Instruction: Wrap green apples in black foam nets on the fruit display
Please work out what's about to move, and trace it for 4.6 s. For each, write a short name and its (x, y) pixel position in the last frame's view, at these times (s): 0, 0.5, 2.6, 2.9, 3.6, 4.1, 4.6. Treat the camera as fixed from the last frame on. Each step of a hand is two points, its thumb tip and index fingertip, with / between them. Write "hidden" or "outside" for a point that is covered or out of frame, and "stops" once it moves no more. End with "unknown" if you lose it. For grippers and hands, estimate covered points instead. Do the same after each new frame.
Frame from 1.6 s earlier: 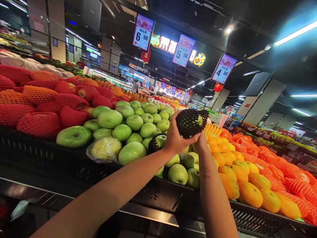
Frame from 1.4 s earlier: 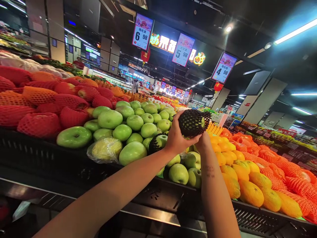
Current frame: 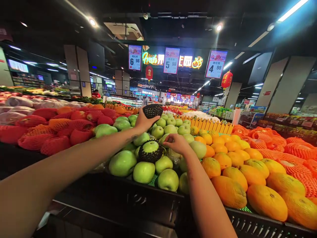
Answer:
green apple in black foam net: (153, 110) (163, 119) stops
left hand: (158, 118)/(147, 108) (168, 122)/(162, 112) unknown
right hand: (164, 144)/(165, 144) (163, 144)/(164, 144) (176, 130)/(178, 131) (175, 130)/(177, 132) (173, 125)/(176, 130) (180, 131)/(184, 127) (183, 126)/(183, 124)

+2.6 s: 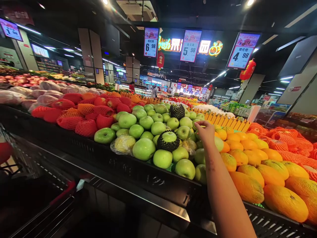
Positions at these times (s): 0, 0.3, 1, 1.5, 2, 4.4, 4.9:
black foam net: hidden hidden (197, 121) (197, 120) (199, 123) (222, 132) (209, 124)
green apple: hidden hidden hidden hidden hidden (195, 133) (199, 117)
right hand: (194, 123)/(195, 124) (193, 123)/(194, 125) (193, 118)/(194, 123) (199, 125)/(202, 121) (205, 120)/(203, 117) (212, 133)/(213, 131) unknown

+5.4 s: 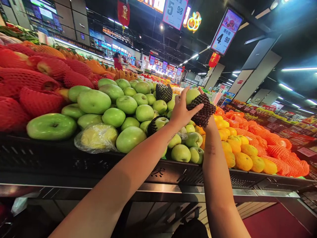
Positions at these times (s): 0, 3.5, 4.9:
black foam net: (202, 110) (194, 102) (201, 107)
green apple: (194, 99) (194, 102) (200, 107)

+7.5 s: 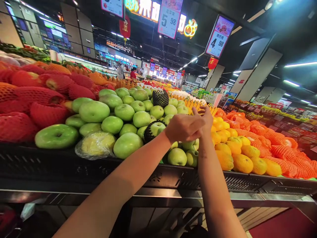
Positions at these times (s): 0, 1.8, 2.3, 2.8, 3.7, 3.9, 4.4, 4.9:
black foam net: hidden hidden hidden (73, 142) (187, 105) (186, 101) (190, 106) (186, 104)
right hand: (193, 108)/(198, 108) (184, 112)/(184, 118) (183, 113)/(183, 117) (196, 106)/(196, 107) (191, 108)/(192, 104) (188, 111)/(190, 103) (193, 108)/(193, 115) (188, 110)/(185, 107)

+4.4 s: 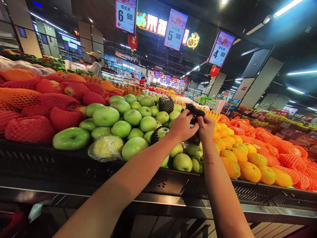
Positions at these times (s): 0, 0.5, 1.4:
black foam net: (195, 112) (191, 111) (202, 106)
left hand: (197, 122)/(195, 119) (196, 116)/(193, 117) (186, 117)/(184, 116)
right hand: (199, 115)/(198, 121) (193, 117)/(190, 114) (209, 111)/(208, 115)

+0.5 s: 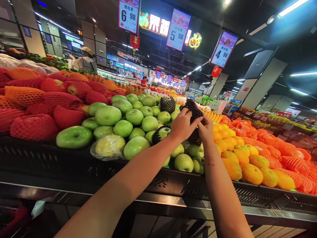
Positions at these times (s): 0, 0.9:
black foam net: (193, 111) (204, 106)
left hand: (198, 117)/(194, 117) (188, 118)/(186, 116)
right hand: (195, 117)/(192, 114) (211, 112)/(210, 116)

